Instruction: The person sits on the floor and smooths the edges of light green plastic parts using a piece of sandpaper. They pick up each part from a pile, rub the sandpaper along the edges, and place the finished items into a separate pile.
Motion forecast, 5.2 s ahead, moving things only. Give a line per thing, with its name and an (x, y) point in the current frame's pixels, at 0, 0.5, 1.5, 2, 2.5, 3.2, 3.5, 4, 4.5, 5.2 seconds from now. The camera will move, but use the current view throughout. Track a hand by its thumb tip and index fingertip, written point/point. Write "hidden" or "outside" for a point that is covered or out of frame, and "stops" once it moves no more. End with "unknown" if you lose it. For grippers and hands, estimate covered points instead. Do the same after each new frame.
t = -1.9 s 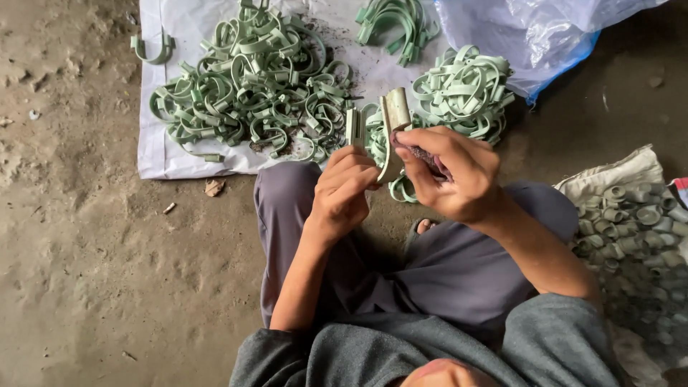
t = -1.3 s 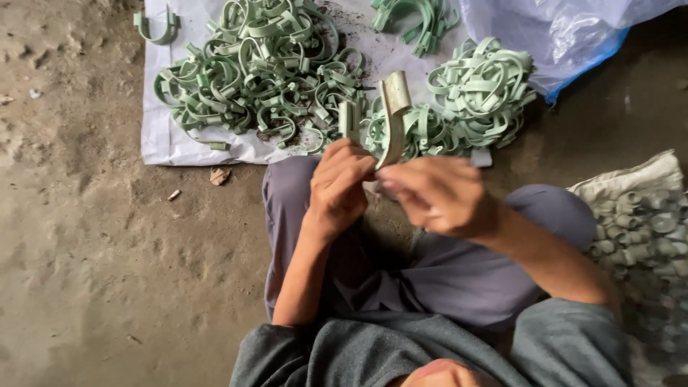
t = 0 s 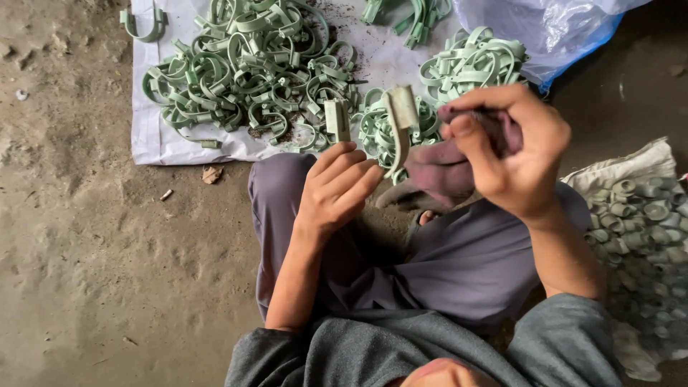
light green curved plastic clamp: (389, 151) (396, 159) (374, 148) (357, 139) (373, 150) (377, 142) (390, 151) (379, 143) (383, 147) (381, 151)
purple sanding cloth: (451, 161) (433, 151) (406, 157) (396, 170) (406, 154) (416, 165) (431, 158) (433, 159) (430, 156) (437, 172)
left hand: (375, 171)/(377, 174) (403, 175)/(398, 159) (362, 165)/(376, 162) (362, 157)/(365, 155) (364, 170)/(378, 162) (363, 165)/(377, 171) (368, 163)/(385, 175) (355, 164)/(374, 178) (374, 182)/(387, 185) (352, 180)/(371, 189)
right hand: (448, 121)/(449, 110) (414, 123)/(416, 115) (400, 122)/(397, 119) (395, 144)/(388, 145) (403, 118)/(398, 116) (415, 137)/(412, 131) (416, 124)/(409, 120) (421, 126)/(417, 121) (418, 131)/(416, 127) (431, 141)/(437, 121)

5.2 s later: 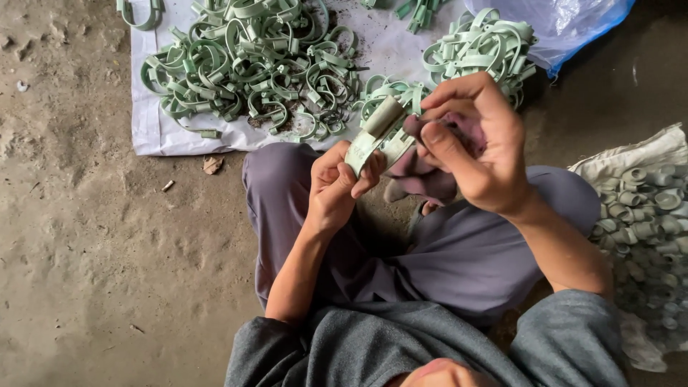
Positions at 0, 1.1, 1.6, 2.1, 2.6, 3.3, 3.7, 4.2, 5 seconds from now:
light green curved plastic clamp: (375, 138) (375, 137) (375, 137) (368, 142) (373, 150) (395, 159) (390, 144) (389, 142) (380, 138)
purple sanding cloth: (432, 159) (404, 145) (403, 150) (408, 166) (416, 159) (417, 154) (451, 159) (419, 158) (414, 163)
left hand: (345, 167)/(365, 177) (367, 171)/(382, 172) (367, 171)/(379, 173) (352, 170)/(369, 177) (351, 177)/(369, 188) (376, 182)/(385, 195) (385, 177)/(390, 173) (386, 170)/(389, 164) (366, 164)/(377, 174)
right hand: (426, 126)/(432, 104) (407, 122)/(403, 120) (406, 132)/(404, 135) (422, 134)/(419, 128) (411, 139)/(411, 130) (423, 133)/(422, 126) (425, 129)/(420, 123) (417, 126)/(409, 122) (392, 148)/(394, 136)

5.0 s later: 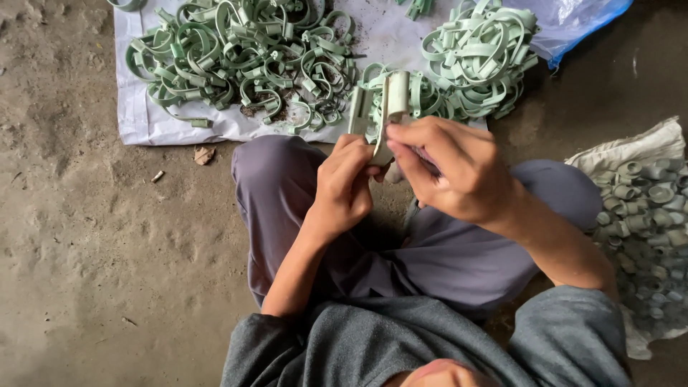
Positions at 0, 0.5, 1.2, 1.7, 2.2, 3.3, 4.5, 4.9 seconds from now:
light green curved plastic clamp: (381, 131) (375, 123) (369, 124) (377, 131) (388, 123) (377, 101) (389, 101) (392, 109)
purple sanding cloth: (417, 159) (414, 136) (398, 137) (415, 143) (423, 128) (422, 142) (400, 158) (398, 165)
left hand: (366, 158)/(377, 169) (362, 145)/(382, 154) (357, 141)/(373, 139) (344, 164)/(362, 166) (367, 160)/(385, 149) (370, 151)/(378, 149) (369, 169)/(381, 147) (363, 171)/(377, 149)
right hand: (394, 142)/(397, 130) (388, 156)/(378, 158) (396, 116)/(390, 112) (398, 113)/(399, 93) (419, 108)/(425, 93) (392, 132)/(391, 118) (388, 117)/(389, 109) (385, 122)/(383, 114)

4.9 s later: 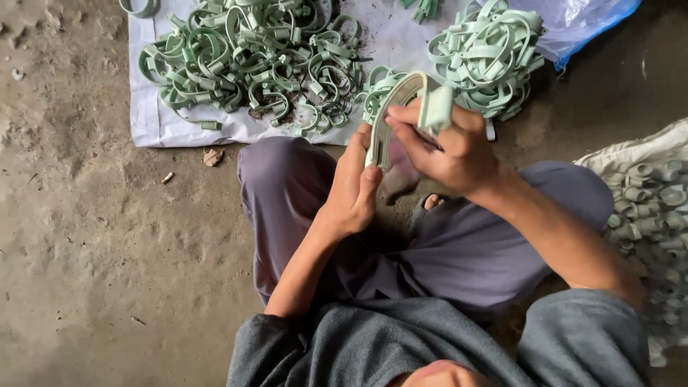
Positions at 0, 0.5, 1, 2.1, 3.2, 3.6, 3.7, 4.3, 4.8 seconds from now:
light green curved plastic clamp: (396, 105) (393, 102) (387, 103) (386, 97) (372, 126) (373, 119) (375, 121) (375, 123) (380, 125)
purple sanding cloth: (402, 161) (412, 143) (445, 101) (397, 158) (405, 160) (399, 148) (403, 140) (400, 162) (409, 174)
left hand: (367, 165)/(381, 145) (366, 148)/(383, 148) (367, 146)/(377, 159) (369, 147)/(367, 160) (358, 146)/(369, 159) (360, 149)/(366, 159) (361, 150)/(369, 156) (368, 158)/(380, 161) (372, 161)/(385, 166)
right hand: (389, 119)/(387, 111) (384, 124)/(385, 119) (402, 105)/(394, 88) (384, 112)/(383, 106) (378, 148)/(370, 149) (392, 136)/(376, 131) (398, 124)/(378, 116) (389, 133)/(371, 129) (379, 145)/(364, 140)

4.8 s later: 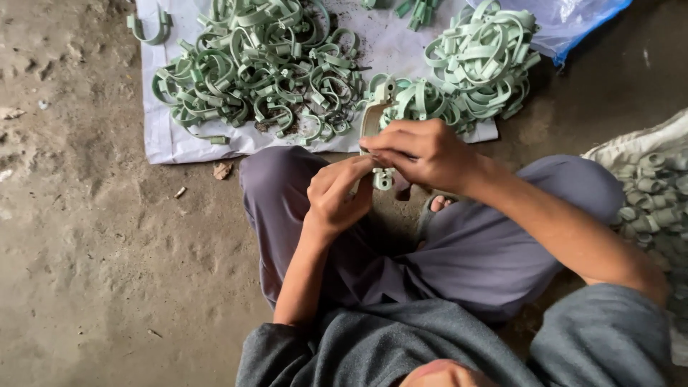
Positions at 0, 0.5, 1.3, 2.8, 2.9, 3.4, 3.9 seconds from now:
light green curved plastic clamp: (373, 129) (372, 132) (372, 132) (370, 133) (378, 137) (382, 139) (365, 145)
purple sanding cloth: (403, 174) (408, 150) (406, 168) (400, 146) (407, 154) (427, 118) (411, 160)
left hand: (368, 163)/(379, 167) (368, 163)/(380, 164) (367, 167)/(375, 169) (370, 161)/(375, 165) (370, 165)/(374, 165) (369, 165)/(374, 164) (354, 177)/(346, 148)
right hand: (374, 148)/(359, 144) (380, 139)/(367, 138) (387, 143)/(367, 140) (389, 125)/(373, 125) (397, 118)/(380, 117) (455, 79)/(436, 63) (379, 143)/(383, 148)

